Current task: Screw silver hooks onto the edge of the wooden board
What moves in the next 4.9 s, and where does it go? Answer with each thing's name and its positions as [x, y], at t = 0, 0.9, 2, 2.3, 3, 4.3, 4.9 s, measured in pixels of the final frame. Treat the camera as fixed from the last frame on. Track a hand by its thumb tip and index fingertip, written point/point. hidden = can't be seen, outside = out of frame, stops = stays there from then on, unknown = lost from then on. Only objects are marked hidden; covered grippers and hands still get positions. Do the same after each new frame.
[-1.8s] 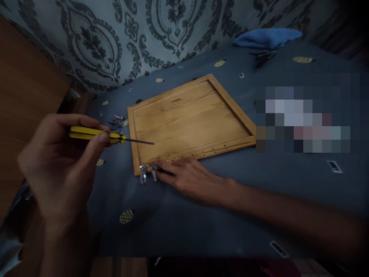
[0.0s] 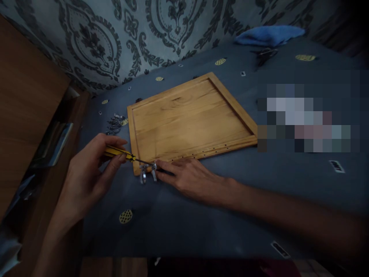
yellow and black screwdriver: [128, 155] [132, 156] [132, 145] [140, 145] [145, 149] stops
left hand: [122, 154]/[125, 145] [130, 156]/[135, 151] [130, 140]/[124, 139] [135, 140]/[128, 141] [130, 145]/[129, 146] [151, 186]/[147, 158] [157, 181]/[150, 154]

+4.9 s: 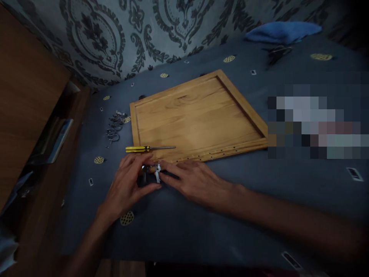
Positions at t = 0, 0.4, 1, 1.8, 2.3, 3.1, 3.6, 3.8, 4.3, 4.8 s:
small metal screw: hidden hidden hidden hidden hidden [118, 155] [131, 163] [143, 165] [158, 166] [158, 167]
left hand: [160, 183]/[155, 154] [157, 182]/[152, 154] [136, 167]/[136, 157] [97, 157]/[107, 154] [106, 150]/[110, 150] [116, 158]/[118, 157] [129, 165]/[129, 163] [143, 166]/[143, 164] [158, 165]/[158, 170] [158, 167]/[159, 172]
right hand: [170, 178]/[160, 175] [171, 178]/[159, 175] [180, 175]/[158, 174] [180, 172]/[159, 174] [178, 172]/[159, 175] [178, 173]/[159, 174] [172, 176]/[160, 175] [171, 176]/[160, 175] [170, 178]/[160, 175] [168, 179]/[160, 175]

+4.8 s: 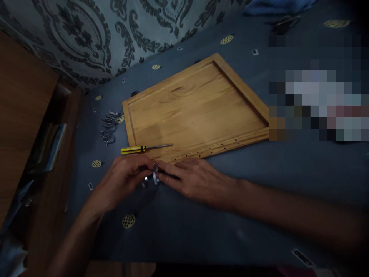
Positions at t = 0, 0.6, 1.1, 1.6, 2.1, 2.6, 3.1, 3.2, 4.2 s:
left hand: [154, 168]/[156, 173] [152, 167]/[152, 174] [154, 167]/[155, 173] [154, 168]/[154, 172] [157, 167]/[153, 171] [150, 166]/[149, 168] [147, 183]/[143, 167] [145, 182]/[143, 166] [162, 184]/[155, 165]

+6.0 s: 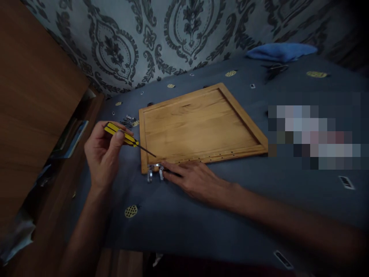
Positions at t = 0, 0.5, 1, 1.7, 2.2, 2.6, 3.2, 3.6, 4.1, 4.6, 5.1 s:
yellow and black screwdriver: [132, 141] [143, 151] [145, 151] [148, 153] [146, 153] [149, 154] [147, 153] [148, 153] stops
left hand: [125, 130]/[126, 130] [142, 143]/[142, 144] [143, 144]/[143, 144] [152, 150]/[145, 143] [149, 149]/[141, 141] [152, 151]/[147, 144] [148, 151]/[143, 143] [150, 152]/[145, 143] [149, 151]/[146, 143] [148, 155]/[149, 132] [151, 152]/[151, 130]

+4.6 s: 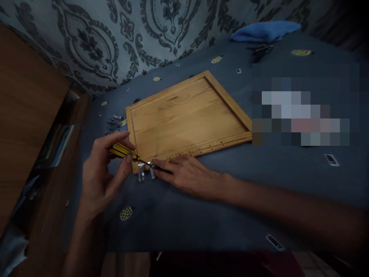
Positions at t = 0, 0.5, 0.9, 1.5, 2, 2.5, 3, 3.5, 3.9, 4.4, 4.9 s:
yellow and black screwdriver: [131, 155] [130, 154] [131, 155] [127, 155] [128, 152] [124, 155] [124, 156] [124, 159] stops
left hand: [132, 156]/[127, 132] [134, 152]/[129, 129] [137, 154]/[128, 131] [133, 153]/[119, 134] [133, 152]/[123, 130] [127, 154]/[116, 133] [127, 153]/[114, 131] [129, 155]/[113, 127] [135, 156]/[112, 127] [136, 158]/[111, 128] [134, 157]/[113, 131]

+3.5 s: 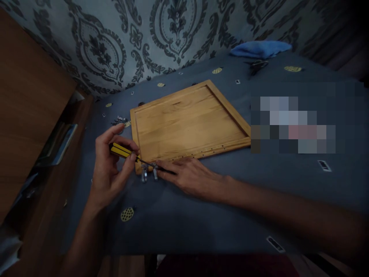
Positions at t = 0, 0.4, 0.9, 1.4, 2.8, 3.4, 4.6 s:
yellow and black screwdriver: [133, 156] [133, 157] [132, 157] [132, 157] [113, 152] hidden hidden
left hand: [137, 153]/[126, 125] [142, 155]/[124, 126] [143, 157]/[123, 126] [141, 156]/[125, 129] [123, 146]/[99, 123] [149, 183]/[148, 169] [157, 179]/[154, 167]

